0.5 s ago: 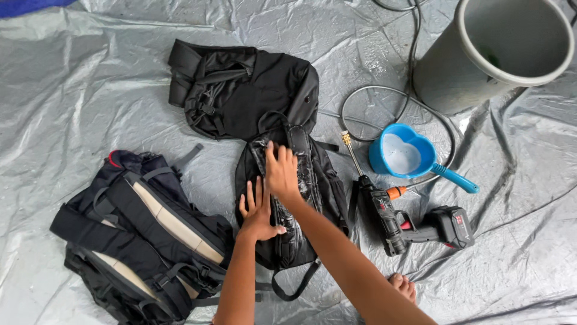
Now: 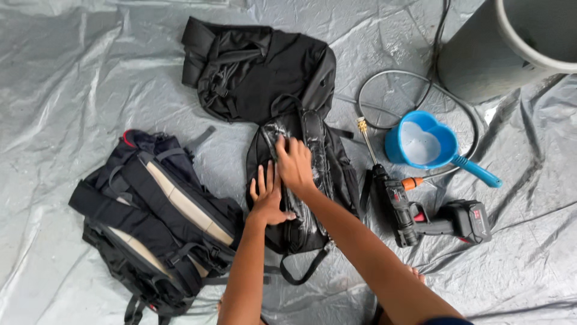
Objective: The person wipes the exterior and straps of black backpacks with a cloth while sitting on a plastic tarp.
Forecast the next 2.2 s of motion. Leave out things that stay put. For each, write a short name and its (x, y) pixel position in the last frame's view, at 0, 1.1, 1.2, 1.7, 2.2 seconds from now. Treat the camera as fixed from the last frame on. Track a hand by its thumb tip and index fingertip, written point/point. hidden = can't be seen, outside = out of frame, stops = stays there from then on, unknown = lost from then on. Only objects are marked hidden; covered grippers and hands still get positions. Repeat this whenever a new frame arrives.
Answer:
small dark scrubbing cloth: (288, 147) (299, 207) (299, 184) (301, 213) (280, 120)
right hand: (280, 154)/(280, 137) (290, 212)/(289, 197) (288, 186)/(288, 171) (290, 219)/(291, 203) (269, 124)/(271, 110)

